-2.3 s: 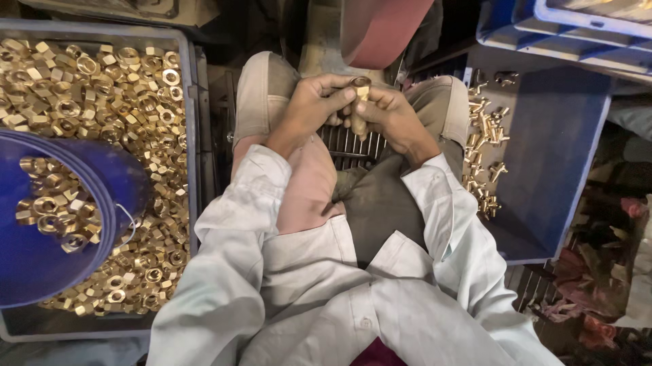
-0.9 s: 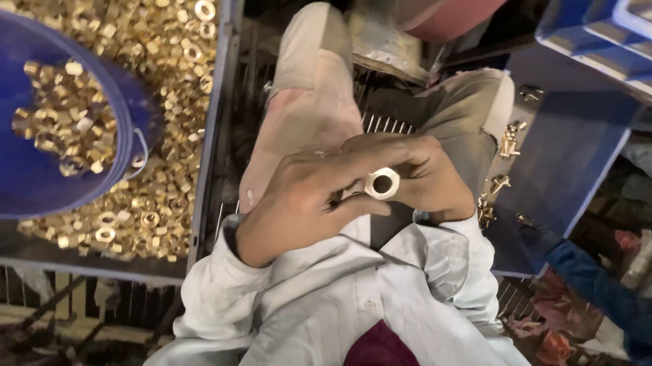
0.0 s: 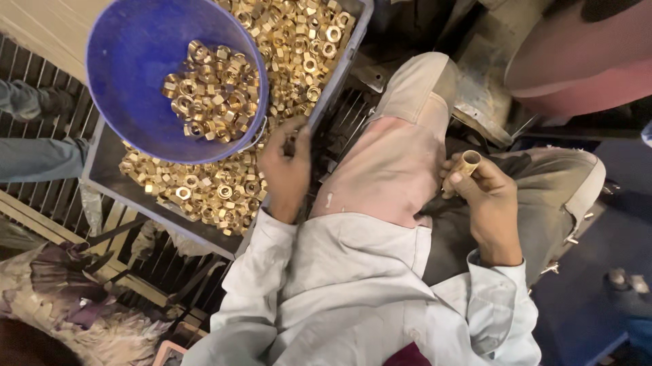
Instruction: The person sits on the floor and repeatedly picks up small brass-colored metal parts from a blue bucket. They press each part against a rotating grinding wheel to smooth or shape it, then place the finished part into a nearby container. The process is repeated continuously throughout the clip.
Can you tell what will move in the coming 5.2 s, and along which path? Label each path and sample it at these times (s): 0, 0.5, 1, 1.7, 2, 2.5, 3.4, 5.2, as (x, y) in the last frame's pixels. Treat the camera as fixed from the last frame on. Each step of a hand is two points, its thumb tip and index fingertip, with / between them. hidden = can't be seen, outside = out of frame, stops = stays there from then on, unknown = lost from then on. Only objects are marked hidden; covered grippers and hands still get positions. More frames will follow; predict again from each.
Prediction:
left hand: (306, 128)/(301, 114) (377, 113)/(359, 82) (290, 113)/(289, 112) (275, 129)/(282, 113) (178, 96)/(164, 73) (292, 83)/(294, 82) (280, 139)/(270, 110) (469, 116)/(466, 112)
right hand: (453, 173)/(454, 160) (467, 167)/(465, 156) (462, 163)/(459, 152) (460, 161)/(456, 152) (457, 164)/(452, 156) (456, 166)/(451, 158) (456, 164)/(451, 157) (425, 136)/(423, 133)

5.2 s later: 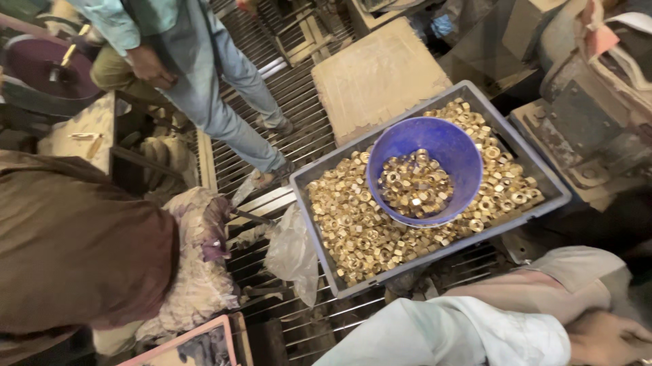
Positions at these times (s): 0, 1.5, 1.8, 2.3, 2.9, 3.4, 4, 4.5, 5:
left hand: outside outside (634, 364)/outside outside outside outside outside outside outside
right hand: (586, 336)/(583, 333) outside outside outside outside outside outside outside outside

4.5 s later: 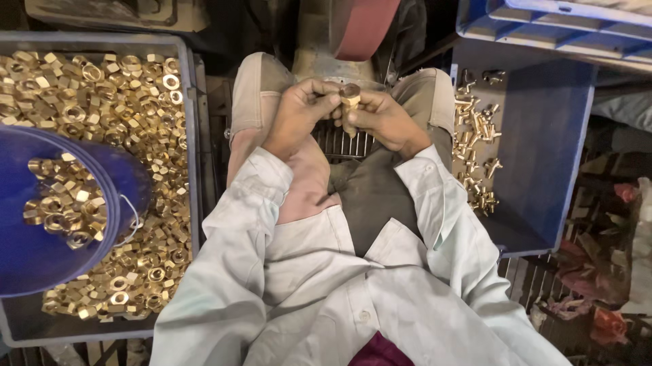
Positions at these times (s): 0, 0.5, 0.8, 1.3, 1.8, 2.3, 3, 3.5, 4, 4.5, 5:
brass tube holder: (349, 120) (349, 112) (350, 107) (349, 102) (348, 99) (348, 98) (364, 191) (355, 192) (349, 112) (350, 100) (351, 129)
brass hex nut: (349, 96) (349, 83) (351, 79) (351, 76) (347, 71) (347, 69) (378, 189) (359, 178) (356, 82) (348, 72) (361, 121)
left hand: (336, 97)/(340, 91) (343, 88)/(351, 78) (343, 78)/(350, 77) (344, 75)/(348, 76) (344, 73)/(344, 74) (341, 75)/(339, 73) (364, 218)/(341, 175) (360, 213)/(347, 152) (350, 83)/(358, 80) (346, 73)/(345, 75) (351, 154)/(339, 103)
right hand: (351, 113)/(340, 105) (347, 100)/(337, 98) (346, 89)/(339, 94) (345, 84)/(337, 88) (345, 83)/(336, 84) (346, 84)/(336, 84) (359, 208)/(351, 177) (346, 188)/(342, 173) (349, 98)/(342, 97) (346, 84)/(340, 88) (349, 141)/(344, 120)

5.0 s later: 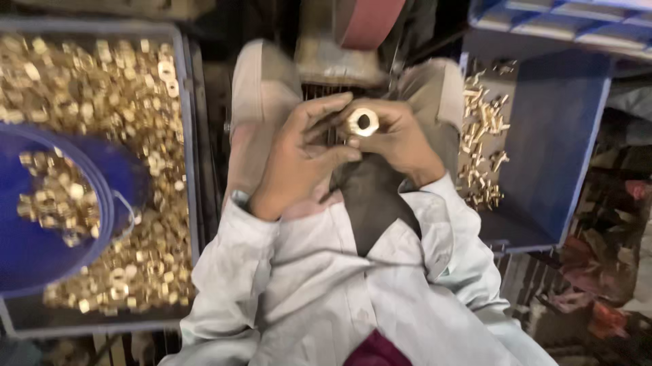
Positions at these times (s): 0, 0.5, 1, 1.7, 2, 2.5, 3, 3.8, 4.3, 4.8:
brass tube holder: (351, 130) (339, 141) (328, 150) (326, 148) (322, 146) (332, 143) (342, 140) (348, 96) (342, 96) (348, 106)
brass hex nut: (363, 122) (308, 195) outside hidden hidden hidden hidden hidden hidden hidden
brass hex nut: hidden hidden hidden hidden (181, 114) (330, 126) (340, 121) (350, 65) (345, 68) (348, 77)
left hand: (352, 157)/(340, 104) (326, 212)/(300, 160) (35, 223)/outside (169, 115)/(165, 104) (176, 112)/(175, 104) (319, 136)/(327, 105) (329, 124)/(338, 107) (342, 67)/(349, 64) (340, 66)/(342, 68) (335, 87)/(337, 85)
right hand: (349, 143)/(344, 120) (301, 212)/(295, 180) (322, 152)/(318, 144) (318, 148)/(314, 141) (315, 146)/(310, 139) (330, 144)/(328, 120) (334, 143)/(332, 123) (345, 79)/(341, 82) (341, 75)/(332, 78) (349, 95)/(336, 87)

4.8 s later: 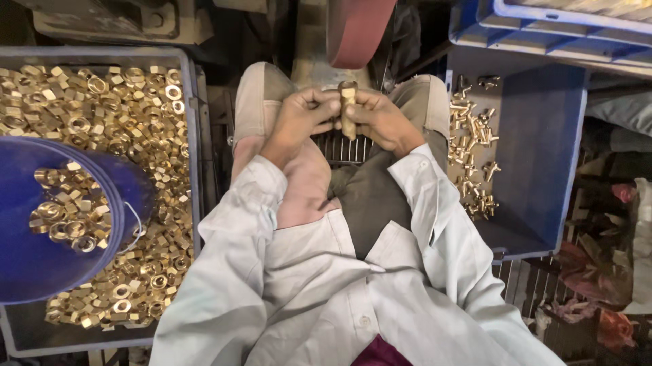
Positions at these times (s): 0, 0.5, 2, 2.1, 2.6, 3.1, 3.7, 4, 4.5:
brass tube holder: (348, 119) (346, 124) (342, 108) (342, 108) hidden hidden (328, 179) (321, 170) (335, 166)
brass hex nut: (347, 91) (344, 101) (342, 79) (343, 77) (363, 154) (334, 204) hidden hidden hidden
left hand: (335, 101)/(337, 100) (338, 109)/(345, 92) (343, 77)/(339, 80) (341, 78)/(336, 82) (338, 180)/(326, 164) (330, 232)/(317, 179) (73, 220)/(11, 207) (128, 209)/(118, 196) (202, 152)/(202, 151)
right hand: (349, 109)/(336, 101) (343, 120)/(335, 115) (342, 89)/(333, 90) (343, 88)/(333, 90) (349, 179)/(342, 150) (318, 205)/(307, 189) (327, 191)/(319, 173) (318, 182)/(311, 166) (332, 176)/(324, 160)

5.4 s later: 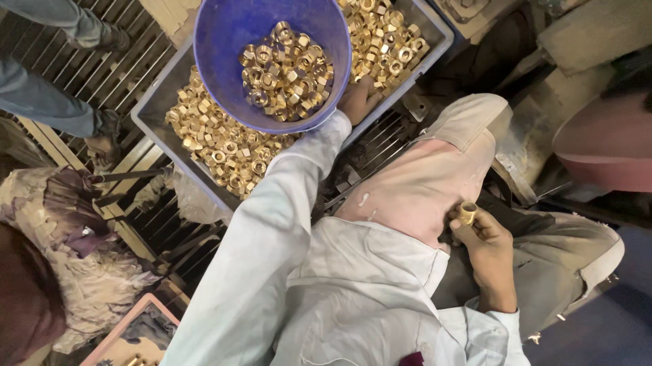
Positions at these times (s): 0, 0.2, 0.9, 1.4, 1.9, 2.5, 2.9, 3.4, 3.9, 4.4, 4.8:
brass tube holder: (464, 219) (463, 221) (483, 219) (522, 220) (509, 229) (526, 196) (532, 188) (526, 186) (522, 201) (523, 207) (521, 196)
brass hex nut: hidden hidden (445, 113) (535, 202) (534, 211) (554, 176) (557, 170) (550, 168) (545, 179) (543, 191) (546, 177)
handful of brass nuts: hidden hidden (419, 125) (510, 181) (507, 181) hidden hidden hidden (510, 163) (518, 172) hidden
left hand: (380, 96)/(371, 89) (377, 94)/(369, 87) (435, 95)/(445, 106) (531, 207)/(541, 198) (525, 200)/(545, 198) (544, 172)/(547, 178) (549, 165)/(547, 171) (548, 164)/(538, 164) (535, 177)/(534, 175) (536, 191)/(552, 188) (540, 172)/(547, 175)
right hand: (454, 222)/(457, 206) (455, 223)/(459, 206) (476, 218)/(480, 207) (507, 216)/(521, 204) (517, 222)/(511, 208) (543, 186)/(530, 179) (549, 176)/(533, 173) (545, 172)/(528, 166) (537, 189)/(524, 176) (532, 207)/(520, 193) (535, 186)/(522, 178)

